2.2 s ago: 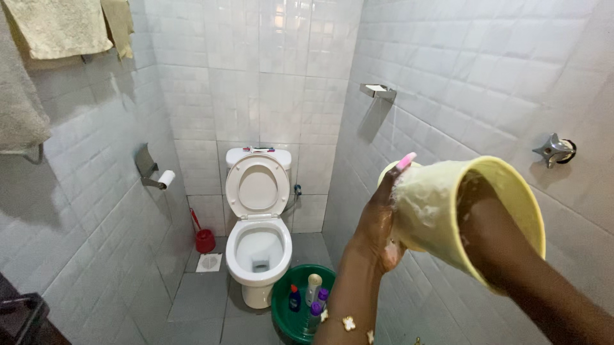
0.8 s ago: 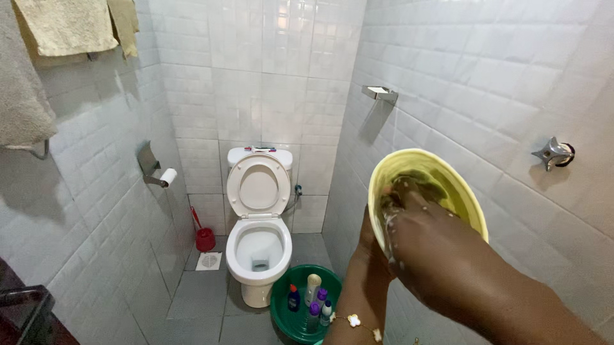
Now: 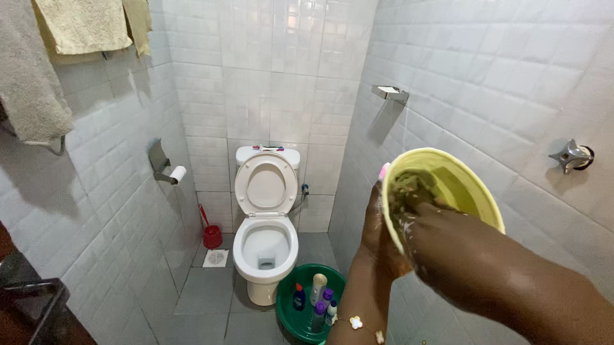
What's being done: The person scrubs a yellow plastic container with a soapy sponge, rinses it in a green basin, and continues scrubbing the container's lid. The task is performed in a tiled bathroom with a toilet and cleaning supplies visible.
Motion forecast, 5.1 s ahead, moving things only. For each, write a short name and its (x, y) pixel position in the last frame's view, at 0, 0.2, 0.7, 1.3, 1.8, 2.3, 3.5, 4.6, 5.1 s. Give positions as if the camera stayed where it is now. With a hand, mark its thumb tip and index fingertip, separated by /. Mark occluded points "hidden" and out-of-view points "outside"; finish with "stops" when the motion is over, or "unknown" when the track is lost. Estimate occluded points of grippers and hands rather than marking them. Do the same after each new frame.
yellow plastic container: (438, 196) (441, 195) (436, 200) (438, 196) (445, 212) (431, 201) (423, 171) (422, 187) (419, 178)
soapy green scrubbing sponge: (411, 188) (414, 190) (406, 203) (411, 209) (424, 194) (436, 179) (421, 171) hidden (411, 163)
left hand: (374, 174)/(427, 176) (380, 176)/(433, 179) (377, 178)/(430, 185) (375, 173)/(427, 175) (386, 177)/(423, 181) (381, 173)/(418, 179) (373, 170)/(420, 170) (369, 175)/(405, 170) (364, 169)/(398, 164)
right hand: (424, 263)/(417, 250) (433, 255)/(432, 248) (433, 267)/(424, 257) (435, 249)/(432, 250) (433, 242)/(425, 236) (447, 251)/(437, 226) (422, 231)/(419, 222) (440, 232)/(408, 223) (429, 224)/(425, 214)

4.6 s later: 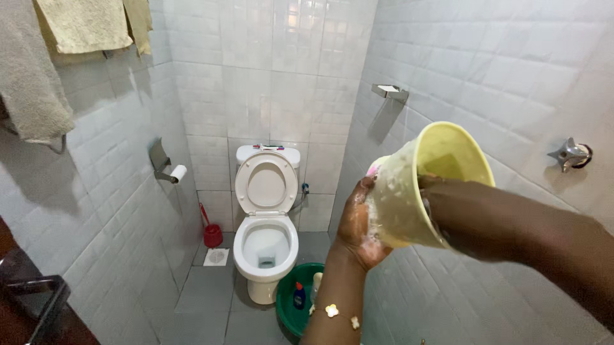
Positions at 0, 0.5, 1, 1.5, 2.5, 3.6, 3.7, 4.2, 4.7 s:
yellow plastic container: (422, 187) (420, 177) (436, 198) (446, 207) (456, 212) (487, 221) (479, 223) (456, 229) (454, 219)
soapy green scrubbing sponge: hidden (411, 163) hidden hidden (537, 195) hidden hidden (493, 211) (515, 222)
left hand: (369, 175)/(405, 169) (364, 169)/(398, 164) (380, 166)/(415, 166) (404, 169)/(424, 174) (406, 177)/(436, 192) (429, 193)/(435, 214) (435, 196)/(419, 223) (448, 205)/(415, 221) (423, 197)/(405, 217)
right hand: (440, 231)/(408, 223) (429, 223)/(425, 214) (430, 211)/(421, 210) (455, 240)/(446, 218) (550, 178)/(540, 176) (453, 230)/(446, 199) (465, 221)/(462, 192) (486, 201)/(482, 179) (511, 216)/(513, 187)

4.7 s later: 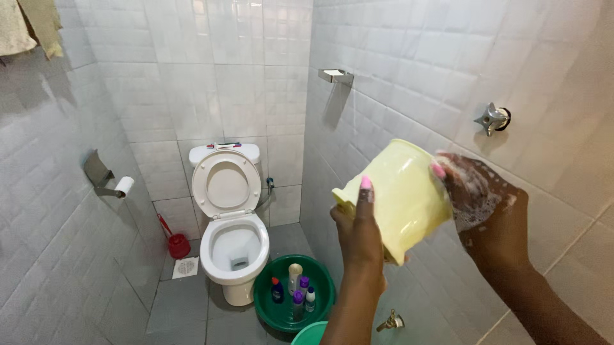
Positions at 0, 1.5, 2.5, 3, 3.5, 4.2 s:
yellow plastic container: (398, 196) (431, 171) (428, 170) (429, 175) (424, 176) (425, 188)
soapy green scrubbing sponge: (451, 192) (467, 133) (475, 141) (476, 145) (472, 145) (452, 151)
left hand: (365, 179)/(355, 200) (399, 154)/(362, 159) (457, 219)/(392, 151) (441, 202)/(386, 166) (436, 209)/(374, 161) (455, 210)/(395, 174)
right hand: (446, 186)/(445, 158) (451, 107)/(469, 88) (455, 115)/(467, 100) (461, 108)/(467, 85) (462, 115)/(470, 95) (436, 125)/(461, 123)

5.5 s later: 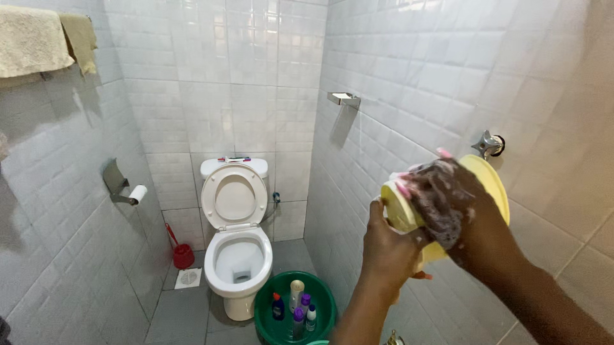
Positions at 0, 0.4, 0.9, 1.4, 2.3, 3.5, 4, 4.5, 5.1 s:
yellow plastic container: (443, 208) (434, 222) (439, 191) (429, 212) (393, 208) (386, 210) (414, 230) stops
soapy green scrubbing sponge: (427, 196) (448, 184) (453, 178) (459, 172) (446, 188) (429, 194) (450, 206) (446, 204) (431, 179)
left hand: (440, 225)/(401, 201) (422, 189)/(401, 204) (370, 177)/(407, 197) (416, 192)/(398, 201) (362, 194)/(376, 208) (411, 241)/(358, 201) (414, 275)/(364, 201) (402, 260)/(359, 207) (391, 223)/(364, 226)
right hand: (415, 218)/(413, 182) (433, 183)/(428, 169) (409, 245)/(406, 206) (452, 175)/(451, 153) (439, 206)/(435, 172) (420, 188)/(419, 184) (427, 195)/(430, 194) (428, 200)/(437, 202) (428, 182)/(422, 172)

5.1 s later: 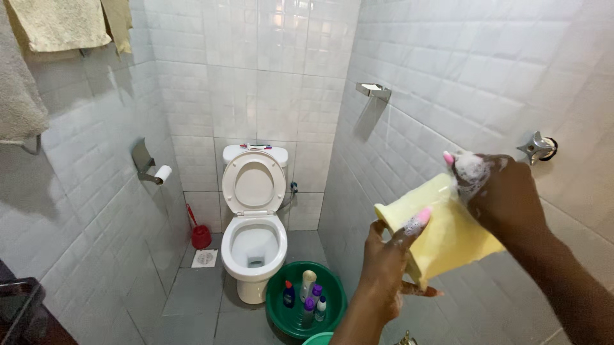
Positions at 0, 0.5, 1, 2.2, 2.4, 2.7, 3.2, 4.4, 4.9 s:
yellow plastic container: (441, 228) (441, 223) (455, 239) (435, 196) (428, 193) (412, 194) (396, 196) (421, 205) (419, 197)
soapy green scrubbing sponge: (467, 177) (452, 187) (427, 209) (482, 217) (466, 230) (446, 241) (488, 218) (468, 177) (431, 201)
left hand: (424, 219)/(390, 222) (459, 241)/(395, 202) (445, 239)/(406, 222) (414, 192)/(394, 204) (425, 203)/(421, 207) (414, 212)/(402, 205) (385, 215)/(367, 210) (424, 227)/(379, 201) (420, 211)/(394, 191)
right hand: (464, 181)/(458, 170) (449, 180)/(455, 172) (420, 216)/(413, 193) (505, 207)/(509, 202) (488, 218)/(484, 211) (467, 227)/(454, 215) (502, 193)/(497, 190) (451, 165)/(462, 158) (419, 200)/(416, 191)

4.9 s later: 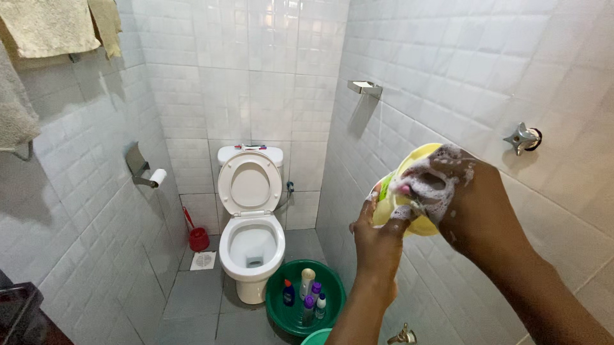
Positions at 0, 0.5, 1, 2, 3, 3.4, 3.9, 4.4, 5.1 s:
yellow plastic container: (411, 192) (417, 194) (407, 191) (418, 205) (414, 197) (429, 208) (438, 213) (420, 201) (433, 203)
soapy green scrubbing sponge: (422, 195) (460, 166) (457, 177) (403, 217) (449, 180) (435, 176) (456, 166) (443, 168) (457, 163)
left hand: (412, 205)/(386, 187) (399, 209)/(379, 188) (398, 208)/(376, 194) (384, 191)/(392, 202) (419, 211)/(401, 201) (428, 216)/(415, 210) (420, 199)/(421, 214) (376, 195)/(441, 208) (378, 195)/(429, 199)
right hand: (410, 194)/(407, 185) (451, 165)/(455, 163) (444, 177)/(453, 172) (398, 223)/(399, 204) (443, 172)/(453, 172) (425, 178)/(428, 161) (435, 157)/(452, 144) (444, 158)/(446, 151) (457, 152)/(449, 165)

